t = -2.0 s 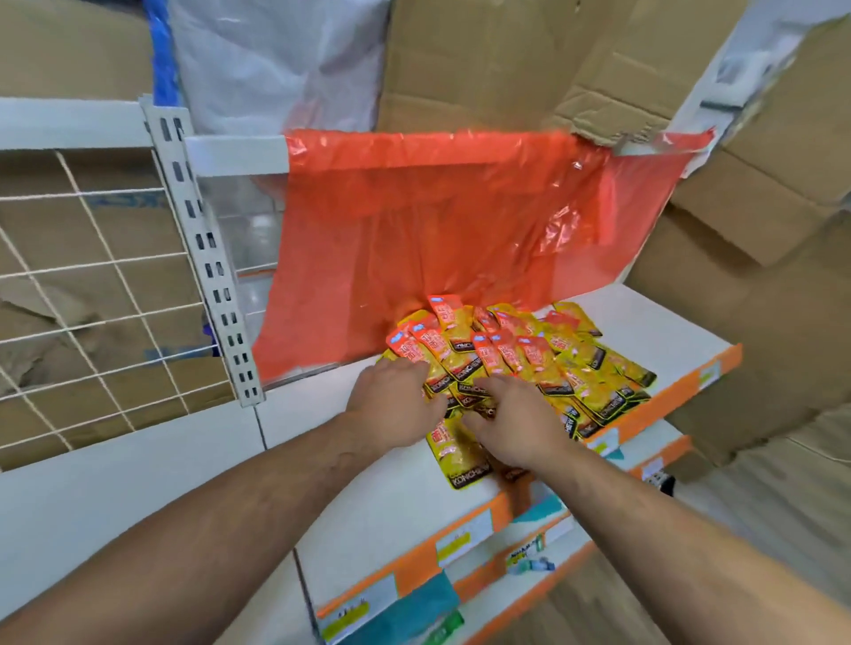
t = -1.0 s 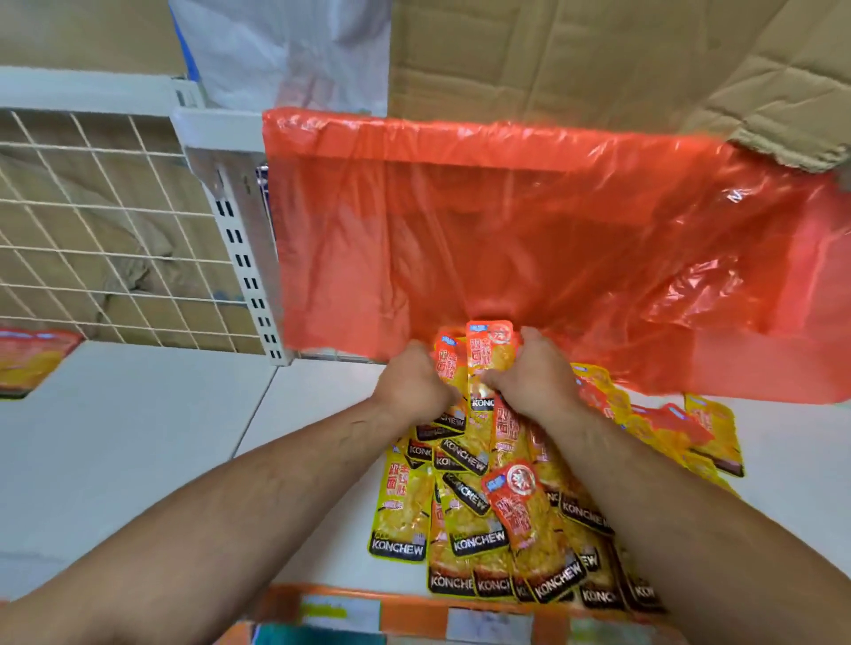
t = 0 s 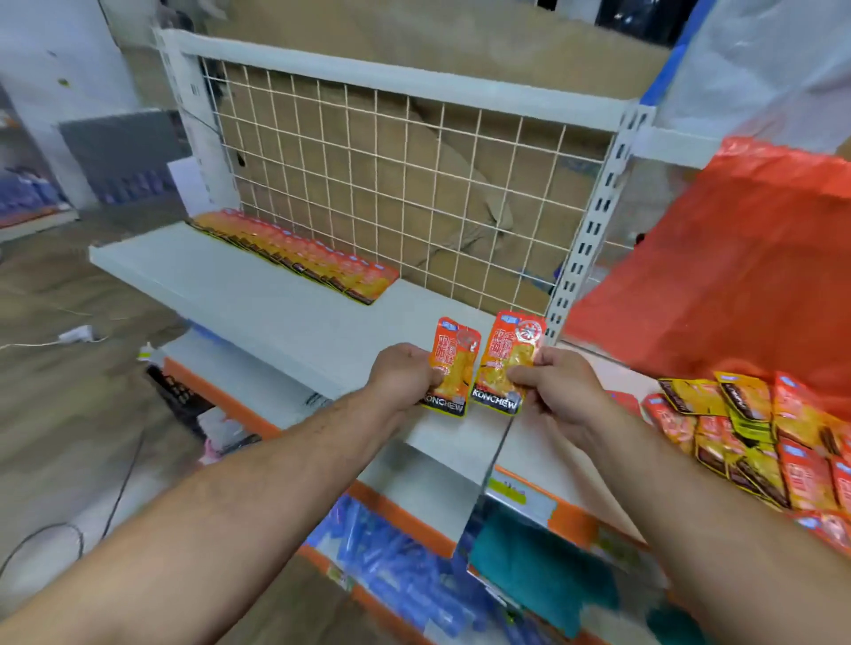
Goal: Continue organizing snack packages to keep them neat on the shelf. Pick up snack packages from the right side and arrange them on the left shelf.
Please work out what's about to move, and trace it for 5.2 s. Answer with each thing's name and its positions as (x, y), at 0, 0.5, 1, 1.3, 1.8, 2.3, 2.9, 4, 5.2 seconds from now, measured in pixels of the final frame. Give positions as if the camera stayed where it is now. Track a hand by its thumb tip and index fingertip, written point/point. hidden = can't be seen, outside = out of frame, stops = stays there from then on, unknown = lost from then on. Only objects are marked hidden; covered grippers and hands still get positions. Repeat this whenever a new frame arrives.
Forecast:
red and yellow snack packet: (452, 366) (351, 338) (369, 301) (381, 292) (386, 291) (383, 287) stops
red and yellow snack packet: (508, 362) (387, 334) (403, 297) (414, 295) (409, 291) (400, 291) stops
left hand: (440, 381)/(436, 369) (341, 347)/(337, 337) (361, 293)/(353, 292) (372, 283)/(366, 279) (377, 277)/(364, 282) (374, 266)/(368, 256) (366, 260)/(363, 250) (425, 318)/(438, 303) (645, 433)/(635, 414)
right hand: (508, 377)/(515, 378) (389, 342)/(399, 340) (405, 299)/(410, 300) (415, 299)/(423, 298) (408, 296)/(414, 293) (402, 295)/(406, 294) (399, 292)/(407, 296) (434, 331)/(458, 341) (698, 466)/(712, 464)

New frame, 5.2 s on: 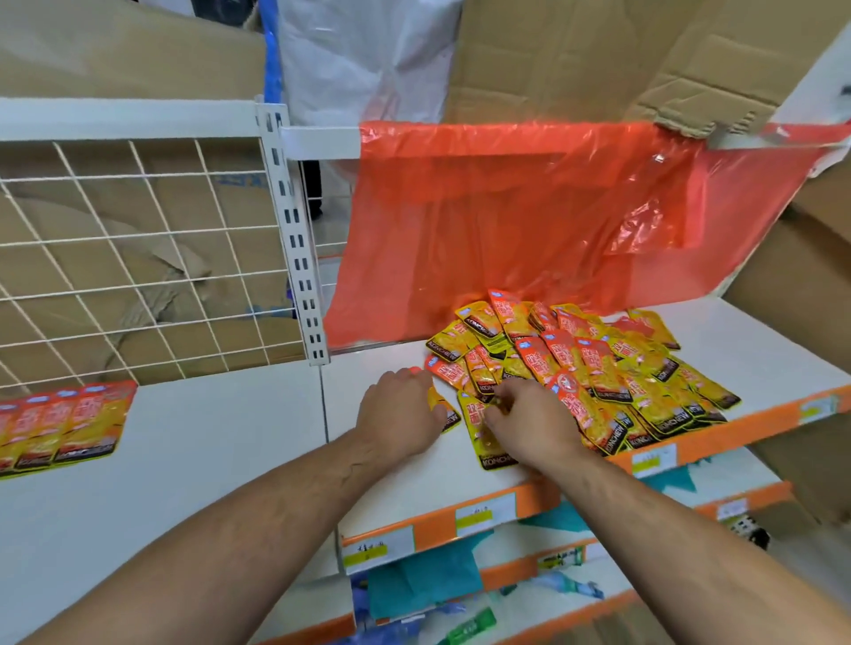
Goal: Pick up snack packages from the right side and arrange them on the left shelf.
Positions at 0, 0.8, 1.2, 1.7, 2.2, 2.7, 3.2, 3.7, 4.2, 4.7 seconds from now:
red and yellow snack packet: (537, 359) (537, 359) (527, 349) (378, 396) (180, 467) (124, 436) outside outside outside outside
red and yellow snack packet: (585, 410) (585, 410) (578, 399) (433, 411) (229, 469) (174, 424) outside outside outside outside
left hand: (441, 403)/(426, 389) (561, 367)/(515, 353) (532, 364)/(518, 356) (373, 412)/(372, 407) (148, 476)/(150, 476) (87, 443)/(88, 444) outside outside outside outside
right hand: (486, 404)/(492, 392) (569, 390)/(596, 390) (554, 388)/(584, 381) (440, 417)/(452, 411) (244, 463)/(255, 462) (186, 419)/(202, 416) (21, 440)/(41, 431) outside outside outside

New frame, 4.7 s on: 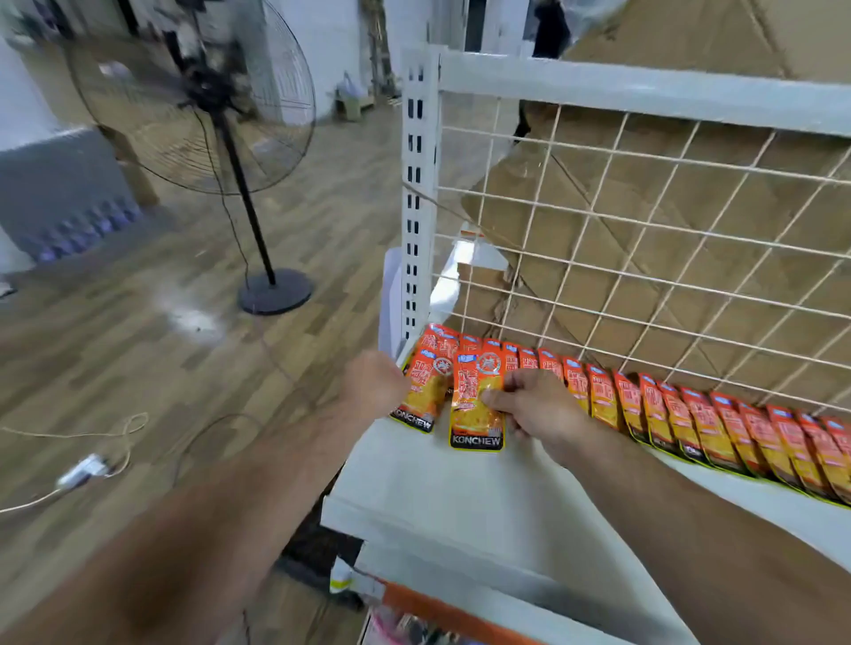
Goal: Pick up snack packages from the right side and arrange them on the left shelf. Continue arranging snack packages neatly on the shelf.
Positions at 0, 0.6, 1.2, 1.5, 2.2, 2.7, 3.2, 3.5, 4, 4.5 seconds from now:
red and yellow snack packet: (477, 399) (460, 404) (442, 394) (444, 397) (437, 387) stops
left hand: (398, 378)/(396, 382) (396, 377)/(383, 385) (395, 374)/(381, 381) (401, 371)/(390, 371) (571, 456)/(562, 420) outside outside outside outside outside
right hand: (481, 395)/(489, 397) (464, 400)/(474, 408) (446, 382)/(464, 403) (447, 387)/(471, 393) (587, 474)/(602, 434) outside outside outside outside outside

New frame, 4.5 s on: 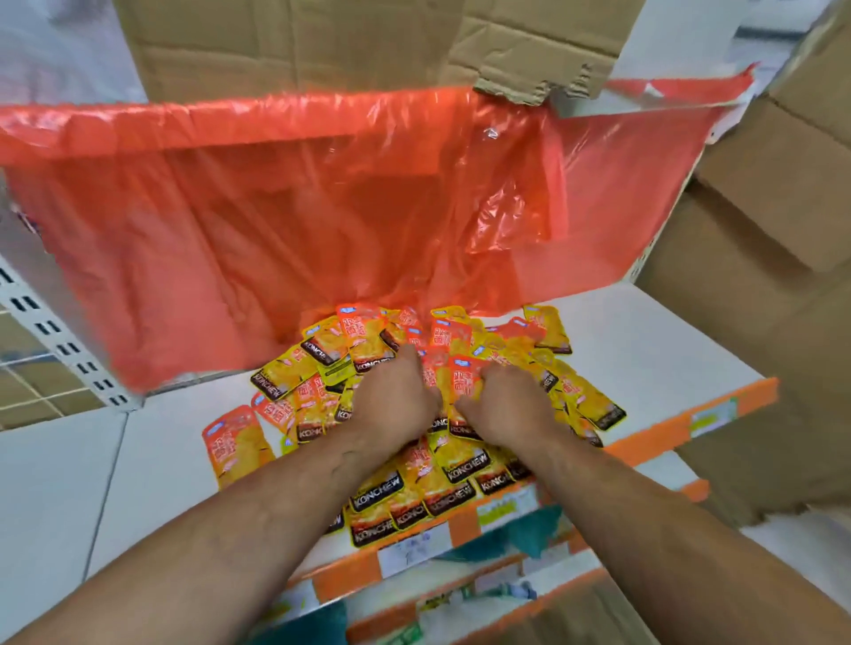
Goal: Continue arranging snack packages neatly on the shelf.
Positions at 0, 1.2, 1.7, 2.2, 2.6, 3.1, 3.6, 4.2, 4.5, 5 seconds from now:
red and yellow snack packet: (432, 375) (68, 536) outside outside outside outside outside outside outside outside
red and yellow snack packet: (464, 388) (110, 529) outside outside outside outside outside outside outside outside
left hand: (432, 385)/(413, 362) (64, 544)/(43, 549) outside outside outside outside outside outside outside outside
right hand: (457, 394)/(483, 376) (93, 525)/(138, 508) outside outside outside outside outside outside outside outside

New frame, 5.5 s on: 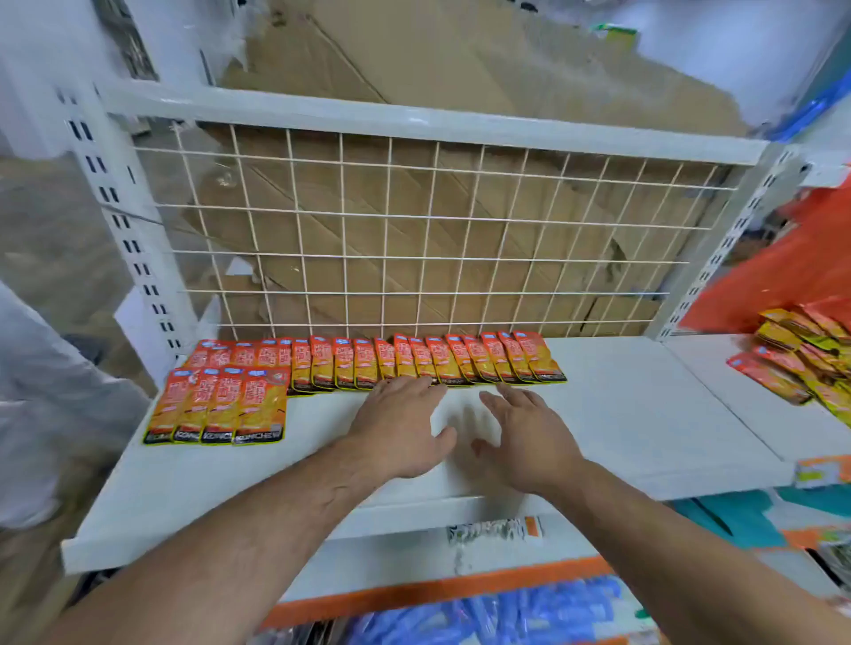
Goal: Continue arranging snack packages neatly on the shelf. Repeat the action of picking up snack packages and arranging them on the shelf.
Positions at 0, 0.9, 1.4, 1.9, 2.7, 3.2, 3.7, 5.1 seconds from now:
red and yellow snack packet: hidden hidden hidden outside outside outside outside (562, 442)
red and yellow snack packet: hidden hidden hidden outside outside outside outside (575, 422)
left hand: (450, 422)/(441, 380) (813, 429)/(787, 389) outside/(839, 355) outside outside outside outside (560, 470)/(570, 463)
right hand: (466, 440)/(476, 388) (821, 441)/(826, 406) outside outside outside outside outside (569, 425)/(567, 423)

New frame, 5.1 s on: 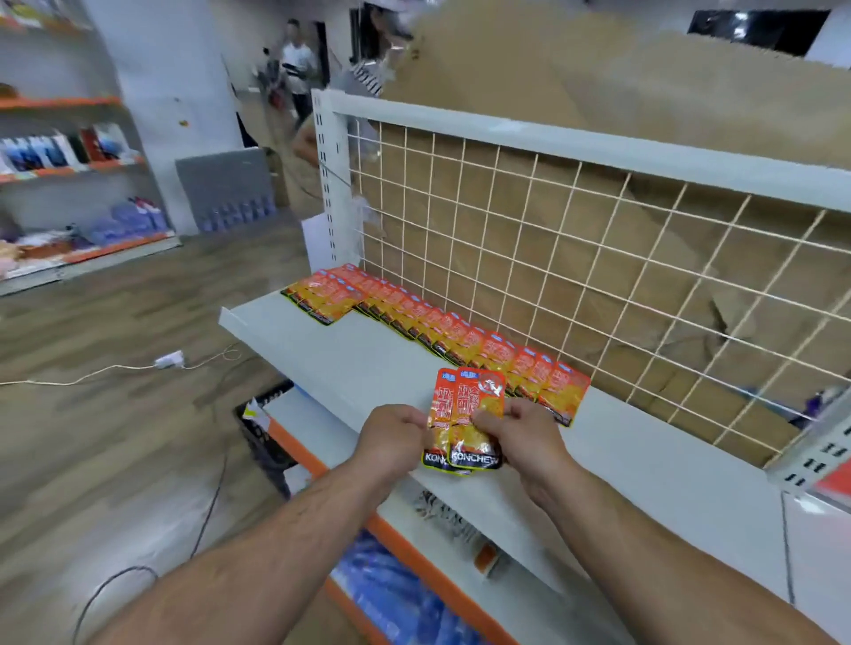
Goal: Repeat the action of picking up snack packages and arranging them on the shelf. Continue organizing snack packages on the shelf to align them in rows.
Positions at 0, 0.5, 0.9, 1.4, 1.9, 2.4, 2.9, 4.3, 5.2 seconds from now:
red and yellow snack packet: (444, 419) (373, 327) (350, 307) (344, 307) (335, 299) (333, 297) (335, 297) hidden hidden
red and yellow snack packet: (476, 419) (398, 331) (374, 309) (360, 311) (353, 306) (355, 310) (355, 292) hidden hidden
left hand: (431, 441)/(436, 436) (363, 342)/(364, 338) (339, 315)/(339, 307) (329, 305)/(329, 305) (333, 288)/(329, 286) (331, 288)/(334, 283) (371, 329)/(394, 314) outside outside
right hand: (468, 417)/(475, 419) (406, 339)/(416, 334) (387, 321)/(394, 315) (372, 322)/(376, 319) (368, 317)/(366, 317) (373, 314)/(379, 320) (379, 345)/(414, 335) outside outside

